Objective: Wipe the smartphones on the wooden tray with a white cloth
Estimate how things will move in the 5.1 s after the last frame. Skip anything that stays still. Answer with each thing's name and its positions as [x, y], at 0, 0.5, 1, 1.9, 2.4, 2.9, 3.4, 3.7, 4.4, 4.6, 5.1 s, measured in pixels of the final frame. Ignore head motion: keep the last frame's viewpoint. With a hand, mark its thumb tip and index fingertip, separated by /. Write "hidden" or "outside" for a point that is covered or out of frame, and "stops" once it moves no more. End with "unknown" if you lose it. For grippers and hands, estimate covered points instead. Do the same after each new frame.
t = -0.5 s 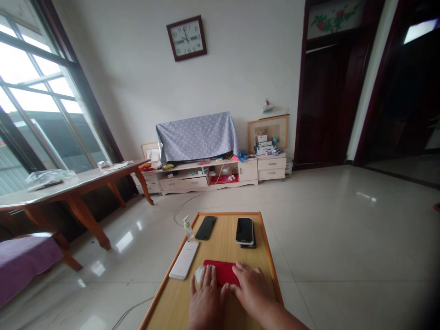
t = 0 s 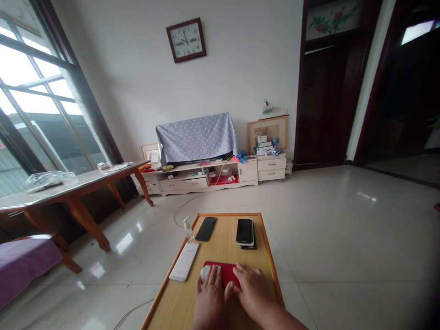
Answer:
white cloth: [206, 273] [210, 271] [218, 271] [217, 266] [199, 264] [200, 278] [210, 277] [208, 274] [202, 273] [200, 274] [206, 270]
left hand: [232, 286]/[223, 270] [233, 286]/[226, 270] [237, 286]/[234, 269] [235, 276]/[234, 266] [219, 269]/[214, 260] [222, 298]/[215, 277] [232, 300]/[226, 277] [233, 296]/[226, 275] [226, 285]/[221, 269] [227, 284]/[219, 269] [230, 283]/[223, 268]

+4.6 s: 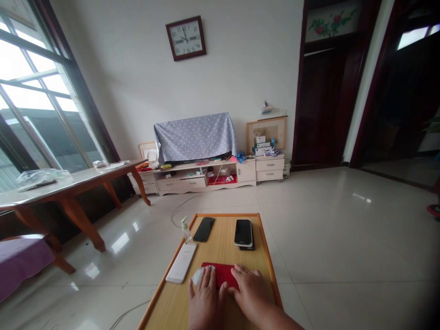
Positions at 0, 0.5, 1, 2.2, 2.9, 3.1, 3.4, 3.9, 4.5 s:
white cloth: [198, 276] [204, 272] [208, 271] [208, 265] [198, 271] [213, 271] [198, 271] [197, 276] [213, 276]
left hand: [226, 287]/[218, 271] [228, 286]/[221, 270] [230, 288]/[225, 270] [228, 274]/[227, 264] [222, 278]/[215, 265] [232, 289]/[228, 271] [223, 279]/[214, 265] [223, 286]/[214, 270] [233, 307]/[227, 279]

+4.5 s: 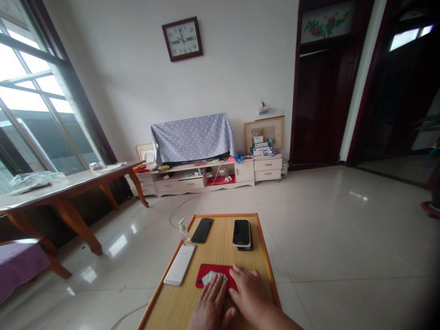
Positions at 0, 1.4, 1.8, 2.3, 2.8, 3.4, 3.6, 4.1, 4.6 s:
white cloth: [211, 278] [204, 280] [200, 278] [197, 277] [199, 276] [204, 276] [204, 275] [213, 273] [217, 271]
left hand: [231, 308]/[225, 281] [226, 303]/[218, 280] [227, 300]/[217, 276] [223, 296]/[213, 274] [224, 296]/[214, 273] [227, 298]/[219, 276] [225, 295]/[219, 274] [233, 295]/[228, 274] [235, 290]/[235, 273]
right hand: [233, 290]/[229, 272] [232, 290]/[229, 271] [233, 290]/[229, 271] [232, 290]/[229, 272] [234, 291]/[229, 272] [234, 291]/[229, 271] [234, 291]/[229, 272] [237, 290]/[230, 273] [238, 282]/[229, 272]

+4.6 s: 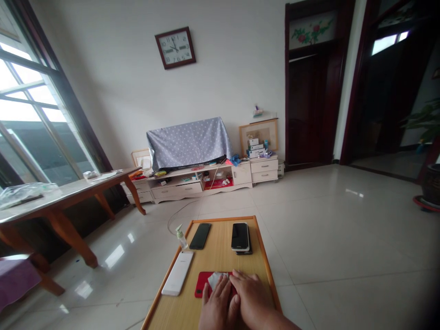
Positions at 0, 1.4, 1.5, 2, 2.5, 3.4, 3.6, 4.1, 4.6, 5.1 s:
white cloth: [215, 279] [221, 283] [219, 282] [222, 283] [220, 289] [207, 306] [213, 293] [207, 306] [206, 300] [203, 312]
red smartphone: [217, 285] [216, 285] [217, 286] [224, 284] [216, 303] [215, 296] [209, 299] [206, 309] [204, 311] [202, 312]
left hand: [234, 297]/[233, 279] [220, 304]/[220, 283] [220, 305]/[219, 283] [217, 302]/[212, 279] [212, 318]/[208, 294] [206, 319]/[205, 299] [205, 319]/[203, 300] outside/[197, 309] outside/[195, 313] outside/[197, 312]
right hand: [237, 289]/[228, 278] [228, 301]/[219, 281] [225, 307]/[216, 288] [233, 292]/[225, 285] [229, 283]/[223, 286] [214, 312]/[211, 311] [222, 302]/[218, 295] [214, 324]/[214, 307] [214, 315]/[214, 301] [214, 320]/[207, 309]

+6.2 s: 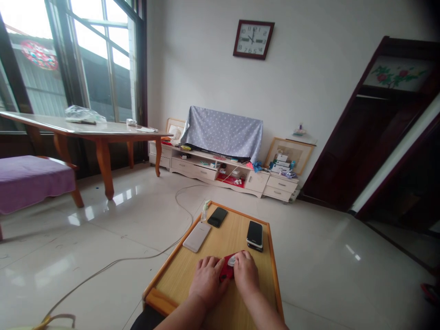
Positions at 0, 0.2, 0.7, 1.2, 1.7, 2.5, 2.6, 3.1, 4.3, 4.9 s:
white cloth: [232, 261] [225, 266] [231, 262] [231, 262] [226, 260] [240, 250] [236, 253] [235, 259] [232, 274] [234, 266]
right hand: [239, 260]/[233, 260] [232, 269]/[227, 263] [231, 272]/[229, 260] [232, 270]/[230, 261] [226, 267]/[224, 259] [240, 256]/[239, 249] [236, 259]/[234, 252] [235, 267]/[234, 257] [233, 288]/[230, 273] [238, 274]/[234, 266]

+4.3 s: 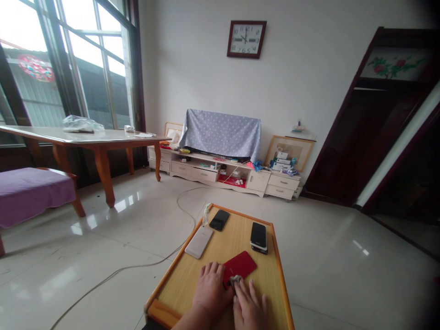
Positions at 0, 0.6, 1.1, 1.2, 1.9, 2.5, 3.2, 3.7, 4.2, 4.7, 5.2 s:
white cloth: [236, 281] [238, 272] [237, 272] [241, 271] [237, 267] [231, 267] [237, 255] [239, 259] [240, 264] [237, 273] [238, 270]
left hand: [231, 283]/[227, 277] [231, 283]/[228, 275] [231, 284]/[228, 275] [231, 285]/[228, 274] [230, 283]/[227, 266] [229, 281]/[226, 264] [230, 284]/[225, 262] [231, 284]/[228, 269] stops
right hand: [237, 296]/[234, 280] [243, 281]/[238, 272] [239, 280]/[236, 272] [243, 277]/[240, 269] [239, 273]/[236, 265] [233, 272]/[230, 265] [239, 259]/[238, 253] [241, 267]/[239, 260] [242, 273]/[240, 264] [239, 284]/[239, 273] [242, 280]/[238, 270]

